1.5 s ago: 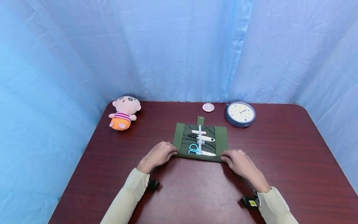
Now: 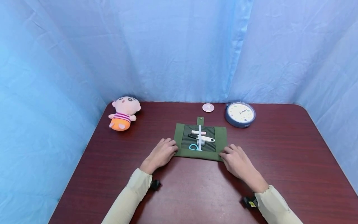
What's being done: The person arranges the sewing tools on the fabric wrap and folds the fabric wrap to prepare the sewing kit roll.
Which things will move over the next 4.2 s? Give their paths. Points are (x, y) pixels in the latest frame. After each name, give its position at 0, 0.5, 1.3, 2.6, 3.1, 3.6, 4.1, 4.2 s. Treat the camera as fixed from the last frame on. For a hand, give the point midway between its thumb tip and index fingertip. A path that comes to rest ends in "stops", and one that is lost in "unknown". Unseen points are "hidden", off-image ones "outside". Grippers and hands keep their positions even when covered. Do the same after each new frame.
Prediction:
left hand: (179, 151) (177, 153) (179, 151) (180, 140) stops
right hand: (223, 155) (226, 157) (226, 153) (227, 142) (227, 140) stops

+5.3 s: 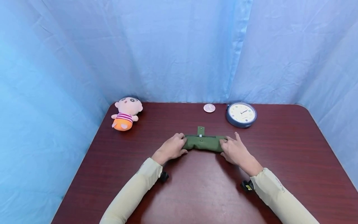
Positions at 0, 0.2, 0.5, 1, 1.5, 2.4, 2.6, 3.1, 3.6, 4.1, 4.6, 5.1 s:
left hand: (189, 146) (187, 144) (186, 144) (200, 146) (202, 148) (199, 143) stops
right hand: (223, 148) (226, 146) (226, 146) (223, 149) (223, 149) (204, 129) (204, 129) (205, 134) (204, 137) stops

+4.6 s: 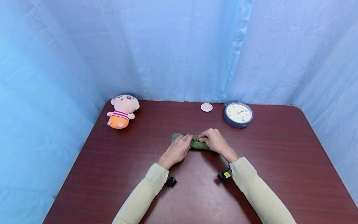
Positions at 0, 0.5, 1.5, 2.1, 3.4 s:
right hand: (201, 138) (200, 138) (201, 142) (202, 144) (209, 145)

